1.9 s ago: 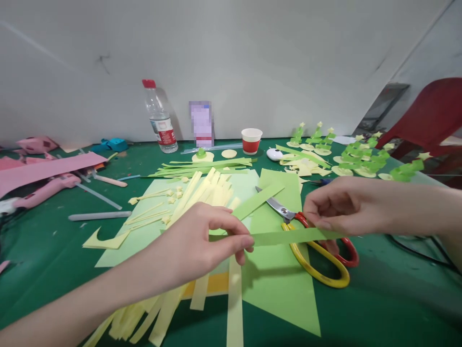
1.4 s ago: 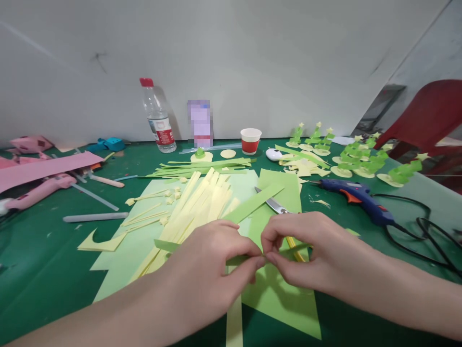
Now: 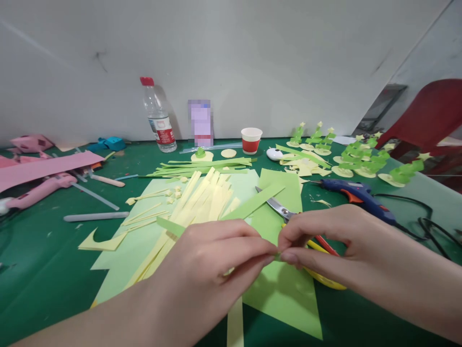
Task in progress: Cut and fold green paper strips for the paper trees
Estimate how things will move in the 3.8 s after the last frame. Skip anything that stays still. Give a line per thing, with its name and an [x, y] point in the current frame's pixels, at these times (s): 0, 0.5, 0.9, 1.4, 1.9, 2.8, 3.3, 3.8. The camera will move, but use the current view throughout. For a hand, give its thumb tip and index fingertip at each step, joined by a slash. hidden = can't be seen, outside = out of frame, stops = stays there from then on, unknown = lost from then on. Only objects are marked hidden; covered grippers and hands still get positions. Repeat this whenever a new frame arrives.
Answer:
long green paper strip: [276, 257] [252, 259] [258, 228] [261, 238] [245, 259] [218, 219] [244, 256] [229, 240]
left hand: [266, 251]/[279, 261] [263, 256]/[269, 269] [242, 225]/[239, 235] [248, 233]/[254, 245] [260, 248]/[262, 267] [232, 213]/[234, 224] [254, 243]/[259, 261] [245, 230]/[251, 245]
right hand: [277, 251]/[283, 273] [283, 255]/[277, 265] [300, 230]/[305, 240] [279, 230]/[275, 241] [288, 263]/[291, 272] [303, 182]/[302, 188] [282, 242]/[275, 254] [296, 245]/[298, 253]

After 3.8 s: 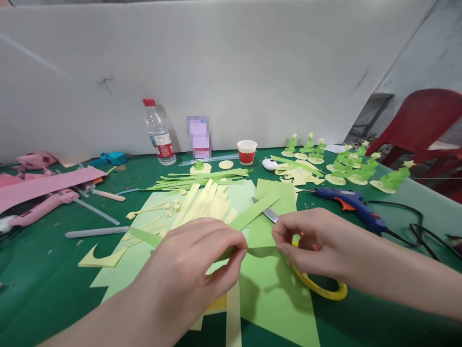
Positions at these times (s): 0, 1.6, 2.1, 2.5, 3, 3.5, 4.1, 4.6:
long green paper strip: [225, 254] [261, 266] [274, 232] [316, 215] [301, 224] [297, 230] [278, 254] [277, 251]
left hand: [238, 243]/[245, 258] [245, 257]/[253, 270] [224, 226]/[227, 233] [207, 203]/[205, 210] [235, 232]/[236, 208] [241, 239]/[243, 230] [253, 267]/[257, 260] [254, 245]/[257, 263]
right hand: [288, 256]/[290, 264] [272, 266]/[275, 273] [286, 235]/[307, 259] [317, 216]/[334, 223] [291, 233]/[302, 251] [286, 232]/[285, 241] [263, 267]/[266, 263] [265, 262]/[265, 258]

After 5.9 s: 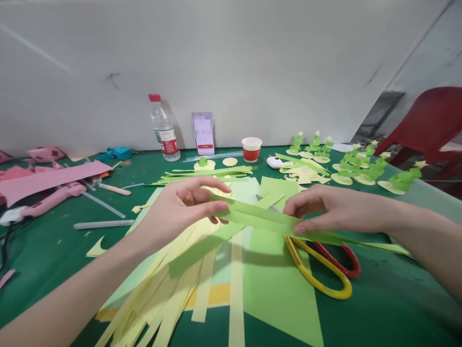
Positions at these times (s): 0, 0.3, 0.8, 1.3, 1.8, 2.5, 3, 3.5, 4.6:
long green paper strip: [290, 226] [288, 236] [284, 248] [299, 248] [326, 207] [295, 253] [299, 258] [292, 269] [290, 227]
left hand: [230, 205]/[234, 197] [247, 234]/[255, 224] [255, 250]/[267, 243] [257, 243]/[260, 250] [216, 195]/[225, 192] [280, 282]/[259, 255] [272, 267]/[252, 264] [266, 270]/[251, 289] [231, 222]/[226, 242]
right hand: [287, 232]/[293, 235] [284, 246]/[287, 250] [279, 250]/[300, 266] [283, 261]/[295, 268] [319, 224]/[354, 241] [281, 271]/[300, 277] [302, 265]/[324, 275] [270, 271]/[271, 282] [293, 230]/[298, 243]

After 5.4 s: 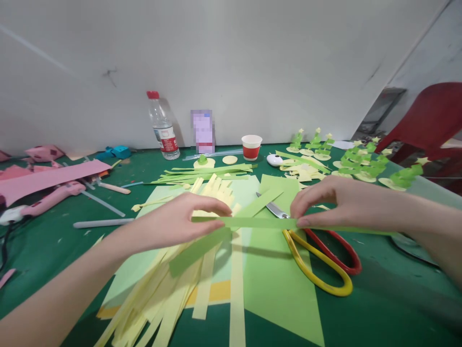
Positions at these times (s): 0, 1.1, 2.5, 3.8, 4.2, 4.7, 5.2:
long green paper strip: [290, 224] [257, 244] [238, 275] [229, 296] [236, 303] [252, 289] [244, 292]
left hand: [230, 224]/[233, 223] [270, 258]/[270, 251] [271, 234]/[292, 266] [278, 256]/[286, 277] [279, 260]/[288, 281] [278, 258]/[280, 278] [277, 261]/[280, 279]
right hand: [290, 224]/[299, 237] [290, 242]/[286, 261] [288, 243]/[274, 252] [283, 234]/[291, 243] [280, 245]/[287, 256] [300, 225]/[307, 229] [273, 234]/[271, 236]

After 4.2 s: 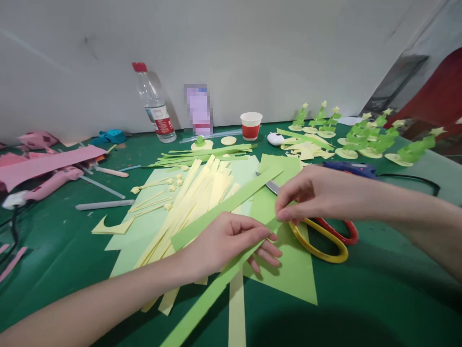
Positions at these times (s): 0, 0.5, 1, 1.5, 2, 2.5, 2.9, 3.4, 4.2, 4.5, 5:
long green paper strip: [232, 270] [249, 258] [241, 261] [233, 265] [227, 269] [226, 267] [231, 261] stops
left hand: [275, 232]/[283, 250] [274, 230]/[276, 248] [274, 233]/[276, 250] [282, 247]/[279, 263] [278, 244]/[278, 260] [273, 242]/[280, 257] [272, 239]/[281, 255] [270, 236]/[278, 254] [273, 243]/[275, 263] [272, 237]/[278, 257] [274, 239]/[277, 255]
right hand: [276, 217]/[283, 227] [298, 199]/[305, 203] [269, 208]/[268, 210] [277, 229]/[281, 236] [270, 236]/[273, 240] [279, 234]/[290, 235] [305, 221]/[320, 217] [329, 195]/[348, 199] [266, 238]/[274, 241] [294, 217]/[309, 217] [267, 233]/[270, 238]

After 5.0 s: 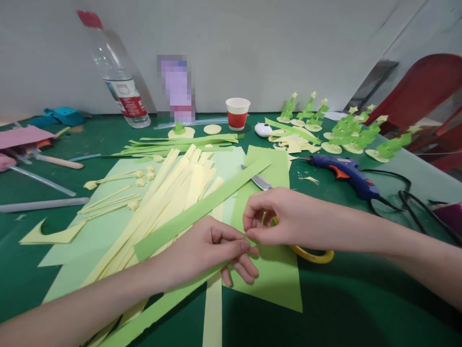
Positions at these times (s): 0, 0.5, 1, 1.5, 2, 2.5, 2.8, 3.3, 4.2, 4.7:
long green paper strip: [211, 275] [206, 276] [203, 278] [199, 280] [203, 283] [214, 281] [234, 270] [267, 241] [336, 196] hidden
left hand: [259, 245]/[262, 264] [255, 255]/[259, 280] [261, 255]/[260, 279] [256, 243]/[267, 265] [247, 260]/[259, 280] [245, 259]/[256, 287] [243, 261]/[257, 288] [245, 258]/[258, 281] [227, 241]/[223, 265] [214, 192]/[222, 203]
right hand: [252, 239]/[255, 244] [279, 250]/[286, 250] [328, 230]/[343, 233] [258, 239]/[266, 248] [259, 249]/[269, 254] [277, 243]/[285, 246] [271, 249]/[278, 249] [277, 231]/[295, 242] unknown

